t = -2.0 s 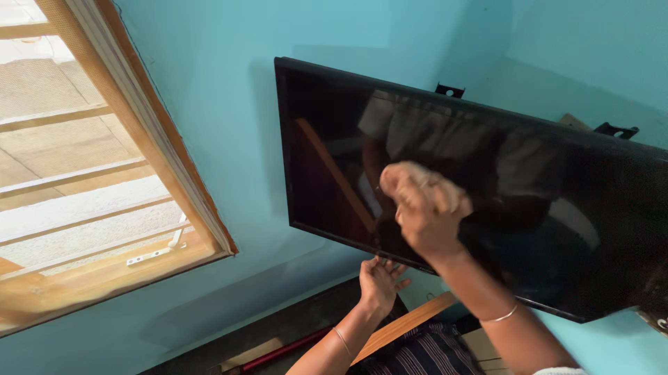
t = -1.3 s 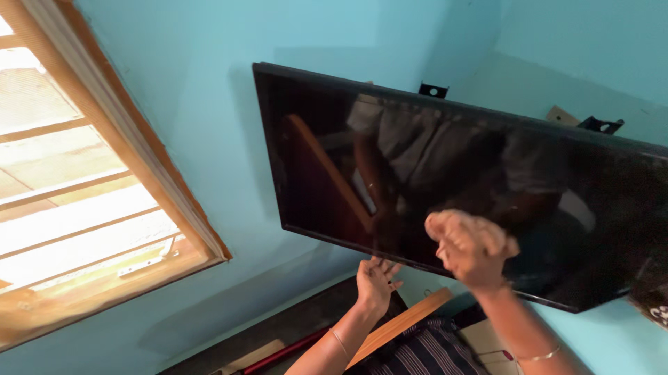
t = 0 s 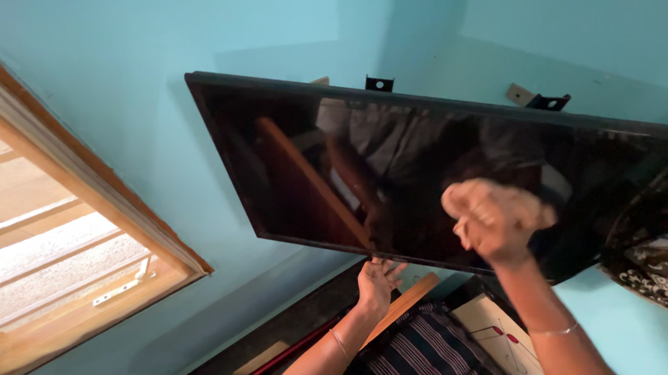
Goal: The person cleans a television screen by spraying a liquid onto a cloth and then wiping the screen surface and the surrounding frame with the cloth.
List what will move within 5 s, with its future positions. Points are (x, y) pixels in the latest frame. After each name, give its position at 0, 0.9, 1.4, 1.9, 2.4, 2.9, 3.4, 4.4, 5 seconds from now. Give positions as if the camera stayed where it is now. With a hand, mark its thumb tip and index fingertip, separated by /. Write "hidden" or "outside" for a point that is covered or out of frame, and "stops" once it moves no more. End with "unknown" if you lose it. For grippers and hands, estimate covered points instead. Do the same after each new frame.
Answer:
beige cleaning cloth: (496, 205) (453, 260) (560, 165) (455, 266) (622, 191) (440, 222) (535, 246) (532, 254) (544, 203)
left hand: (370, 262)/(393, 251) (369, 262)/(388, 252) (419, 273)/(426, 262) (399, 269)/(419, 268) (408, 274)/(413, 277) (409, 273)/(420, 275) (408, 271)/(419, 271) (415, 272)/(419, 267) (433, 273)/(442, 271)
right hand: (457, 204)/(468, 202) (436, 265)/(433, 255) (510, 170)/(519, 146) (439, 275)/(432, 263) (586, 184)/(593, 168) (406, 228)/(412, 220) (496, 259)/(499, 253) (508, 255)/(507, 259) (520, 215)/(515, 215)

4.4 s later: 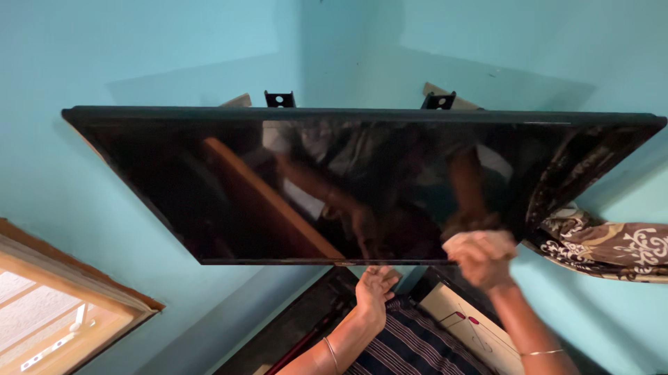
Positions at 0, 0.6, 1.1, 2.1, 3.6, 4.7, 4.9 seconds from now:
beige cleaning cloth: (479, 245) (478, 197) (503, 242) (486, 269) (458, 179) (320, 198) (342, 238)
left hand: (379, 275)/(383, 269) (395, 274)/(404, 271) (393, 274)/(402, 269) (393, 277)/(400, 272) (373, 272)/(382, 264) (326, 268)/(328, 272) (326, 269)/(329, 268)
right hand: (458, 248)/(458, 252) (457, 211)/(454, 211) (478, 238)/(480, 254) (474, 263)/(463, 270) (437, 188)/(431, 178) (299, 219)/(292, 202) (321, 252)/(321, 241)

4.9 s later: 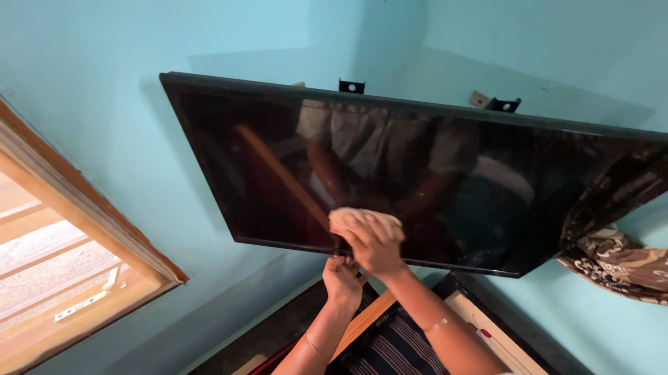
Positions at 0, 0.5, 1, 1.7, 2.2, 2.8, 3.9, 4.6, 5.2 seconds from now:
beige cleaning cloth: (366, 223) (504, 220) (362, 236) (521, 139) (326, 219) (397, 128) (299, 105) (245, 230) (311, 246)
left hand: (343, 257)/(345, 256) (345, 260)/(349, 248) (322, 252)/(347, 242) (328, 250)/(352, 242) (322, 248)/(355, 236) (253, 252)/(276, 232) (246, 257)/(271, 238) (249, 271)/(278, 245) (260, 275)/(287, 260)
right hand: (345, 234)/(346, 224) (473, 214)/(507, 204) (346, 251)/(344, 237) (475, 148)/(499, 118) (313, 236)/(302, 222) (364, 155)/(359, 127) (263, 122)/(261, 88) (244, 257)/(222, 238) (304, 259)/(290, 249)

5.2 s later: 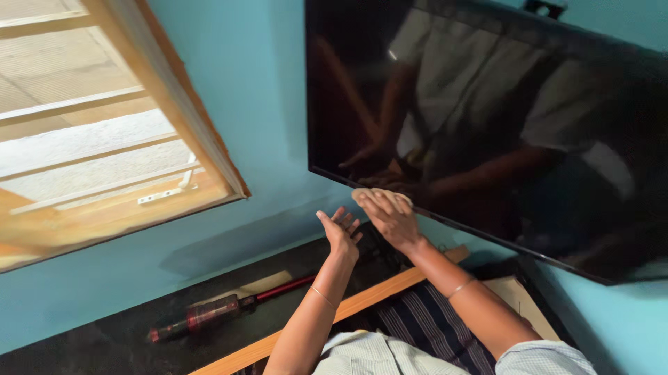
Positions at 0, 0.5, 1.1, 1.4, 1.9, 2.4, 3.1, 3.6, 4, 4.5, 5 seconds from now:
beige cleaning cloth: (382, 199) (477, 249) (560, 295) (581, 299) (545, 304) (424, 247) (322, 199) (294, 221) (330, 241) (318, 232) (252, 47)
left hand: (320, 213)/(345, 207) (365, 221)/(388, 224) (393, 233)/(413, 241) (398, 232)/(419, 241) (379, 235)/(394, 236) (347, 243)/(365, 241) (297, 255)/(319, 245) (272, 261)/(293, 249) (292, 244)/(307, 229) (314, 243)/(307, 229) (261, 85)/(227, 52)
right hand: (371, 210)/(362, 196) (460, 249)/(457, 245) (545, 293)/(539, 286) (567, 305)/(568, 293) (556, 293)/(563, 286) (435, 245)/(421, 239) (327, 195)/(329, 193) (297, 226)/(279, 202) (346, 242)/(323, 221) (323, 246)/(322, 233) (329, 281)/(321, 270)

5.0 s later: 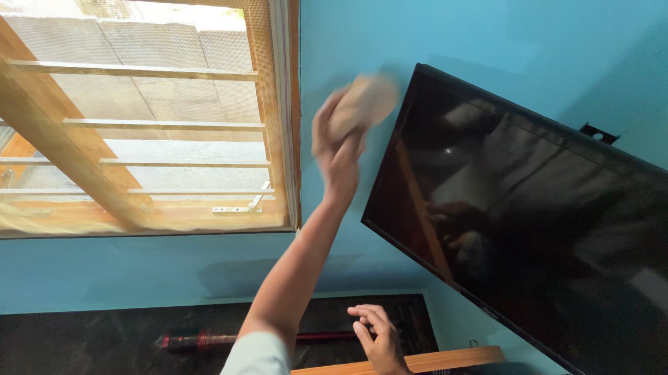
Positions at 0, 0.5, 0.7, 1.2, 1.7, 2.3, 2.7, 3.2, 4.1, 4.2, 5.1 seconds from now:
beige cleaning cloth: (364, 104) (420, 66) (415, 63) hidden hidden (389, 280) (457, 328) outside outside outside outside
left hand: (361, 132)/(344, 103) (394, 71)/(399, 69) (393, 80)/(397, 54) (380, 120)/(410, 122) (358, 179)/(379, 181) (365, 259)/(393, 266) (432, 296)/(464, 327) (495, 343)/(492, 350) (499, 334)/(497, 320) (501, 334)/(500, 324) (496, 330)/(483, 306)
right hand: (356, 323)/(351, 310) (371, 325)/(364, 313) (367, 336)/(360, 325) (371, 338)/(364, 327) (378, 342)/(373, 331) (413, 326)/(418, 308) (429, 335)/(470, 312) outside outside outside outside

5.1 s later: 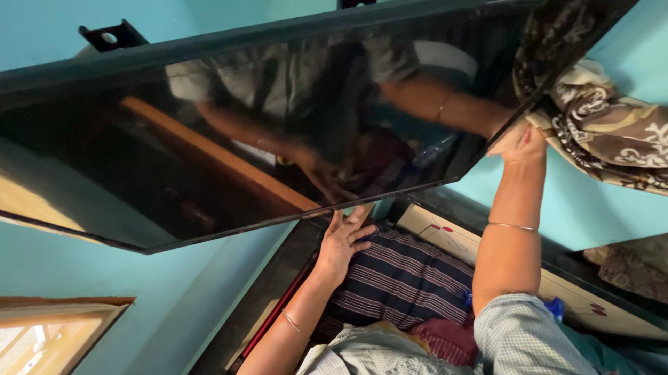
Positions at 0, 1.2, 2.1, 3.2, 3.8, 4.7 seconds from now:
beige cleaning cloth: (514, 139) (412, 233) (488, 117) (367, 244) (395, 183) (478, 153)
left hand: (353, 220)/(340, 202) (371, 255)/(363, 228) (346, 221)/(337, 204) (333, 227)/(332, 208) (314, 221)/(324, 215) (323, 225)/(326, 210)
right hand: (518, 107)/(499, 111) (450, 203)/(426, 214) (459, 145)/(509, 112) (397, 220)/(401, 205) (371, 204)/(378, 188) (457, 164)/(490, 149)

